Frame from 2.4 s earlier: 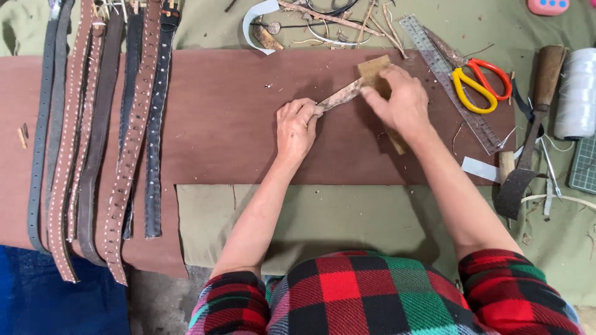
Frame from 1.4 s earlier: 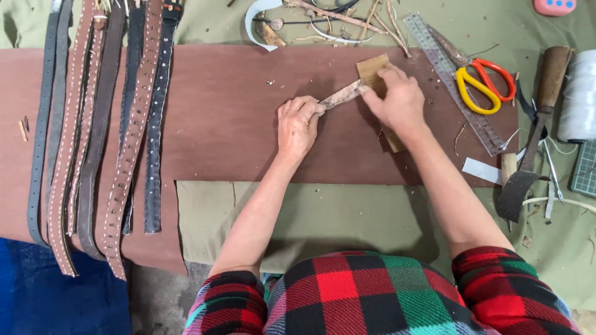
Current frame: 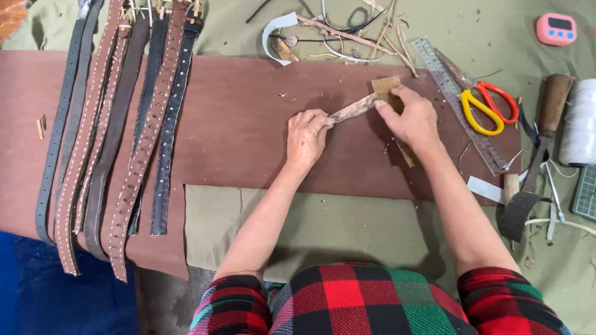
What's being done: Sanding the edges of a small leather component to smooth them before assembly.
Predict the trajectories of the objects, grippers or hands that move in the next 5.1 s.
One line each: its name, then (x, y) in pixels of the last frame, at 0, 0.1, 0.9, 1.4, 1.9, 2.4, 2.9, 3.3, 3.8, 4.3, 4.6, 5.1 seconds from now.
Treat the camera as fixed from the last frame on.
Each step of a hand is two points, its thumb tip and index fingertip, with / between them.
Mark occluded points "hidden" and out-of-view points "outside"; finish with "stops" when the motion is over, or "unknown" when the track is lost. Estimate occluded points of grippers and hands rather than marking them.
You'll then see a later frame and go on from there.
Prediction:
mottled leather strip: (353, 109) (349, 110) (353, 109) (354, 108) (351, 111) (368, 97) (364, 101) (387, 89) (360, 120) (376, 102) (358, 107) (364, 109)
brown sandpaper piece: (391, 99) (383, 100) (386, 95) (387, 95) (380, 100) (360, 117) (404, 131) (415, 133) (411, 129) (411, 131) (409, 129) (360, 129)
left hand: (326, 126)/(329, 125) (326, 126)/(330, 125) (326, 126)/(332, 125) (327, 125)/(332, 125) (326, 125)/(331, 125) (326, 125)/(330, 125) (334, 131)/(337, 126) (378, 105)/(385, 98) (386, 91)/(388, 82) (364, 82)/(361, 77) (329, 123)/(326, 115) (327, 126)/(327, 119)
right hand: (378, 108)/(390, 91) (369, 111)/(378, 95) (371, 107)/(381, 92) (374, 106)/(384, 91) (366, 112)/(377, 96) (353, 128)/(361, 110) (392, 132)/(406, 113) (403, 131)/(420, 113) (400, 132)/(417, 113) (400, 134)/(416, 115) (396, 135)/(413, 116) (349, 134)/(356, 116)

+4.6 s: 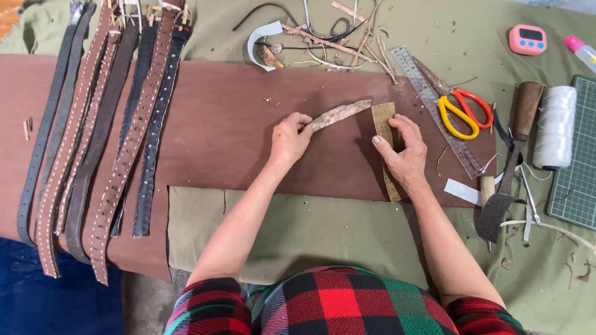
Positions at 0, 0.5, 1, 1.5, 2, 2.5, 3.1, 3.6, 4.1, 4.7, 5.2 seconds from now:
brown sandpaper piece: (386, 134) (340, 133) (366, 116) (381, 122) stops
wide pale grey strip: (253, 36) (253, 36) (253, 36) (253, 36) (253, 36) (270, 79) (251, 41) (229, 41) stops
short wide tan leather scrap: (271, 58) (271, 58) (271, 58) (271, 58) (271, 58) (271, 58) (271, 58) hidden hidden (263, 61) (273, 40)
left hand: (311, 127)/(309, 120) (310, 131)/(310, 125) (307, 131)/(308, 125) (306, 131)/(308, 125) (284, 89)/(274, 65) (258, 93)/(261, 95) (227, 31)/(228, 26) (269, 56)/(275, 45) (258, 45)/(264, 40) (258, 61)/(262, 58) (309, 56)/(316, 54)
right hand: (374, 139)/(389, 121) (330, 139)/(337, 121) (353, 125)/(362, 110) (370, 126)/(384, 108) stops

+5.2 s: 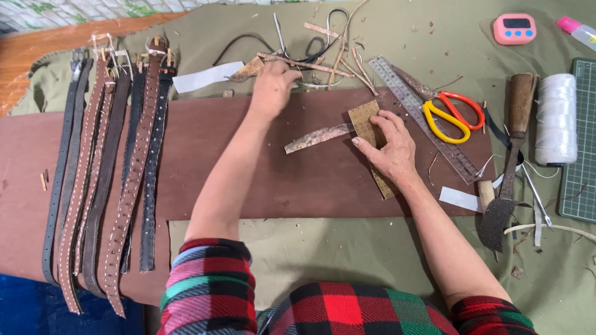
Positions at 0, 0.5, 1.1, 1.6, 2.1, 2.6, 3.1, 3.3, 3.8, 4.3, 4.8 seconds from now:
straight narrow tan leather offcut: (308, 65) (308, 65) (308, 65) (308, 65) (308, 65) (308, 65) (308, 65) (308, 65) (253, 143) (284, 157) (284, 157)
thin white and black leather trimming: (314, 86) hidden hidden (310, 49) (295, 54) (295, 54) (295, 54) (291, 54) (283, 134) (272, 168) (272, 168)
tiny curled brown leather thread: hidden hidden hidden hidden hidden hidden hidden hidden (242, 143) (233, 178) (233, 178)
left hand: (289, 77)/(296, 74) (283, 61)/(284, 55) (308, 60)/(311, 59) (294, 65)/(289, 70) (318, 83)/(307, 76) (285, 82)/(287, 70) (306, 83)/(298, 79) (295, 81)/(294, 82) (234, 148)/(234, 144) (221, 196)/(215, 198) (253, 243)/(242, 254)

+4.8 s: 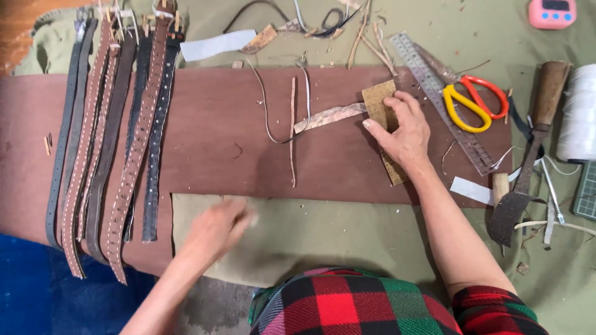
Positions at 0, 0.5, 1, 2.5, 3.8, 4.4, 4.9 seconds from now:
straight narrow tan leather offcut: (292, 131) (307, 101) (226, 72) outside stops
thin white and black leather trimming: (279, 141) (293, 122) (321, 37) stops
looped black and grey leather trimming: (325, 33) (325, 33) (325, 33) (316, 31) (296, 6) outside (296, 1)
left hand: (256, 217)/(244, 227) (282, 132)/(281, 125) (263, 31)/(266, 21) (281, 19)/(286, 12) (334, 37)/(342, 28) (305, 19)/(308, 17) (322, 42)/(330, 46)

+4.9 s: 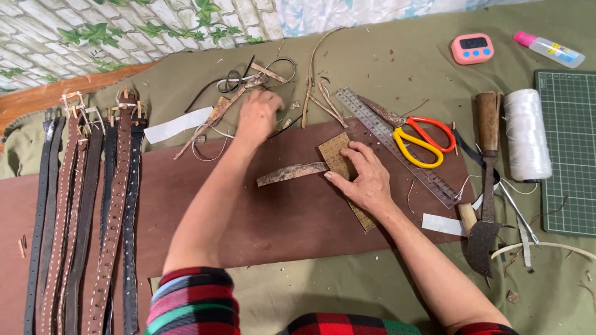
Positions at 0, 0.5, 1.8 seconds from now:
bunch of short tan leather trimmings: (330, 105) (328, 106) (275, 84)
left hand: (273, 106)/(282, 108) (312, 101)/(304, 102) (331, 105)/(326, 109)
right hand: (328, 176)/(342, 152) (336, 166)/(343, 152) (340, 165)/(344, 154)

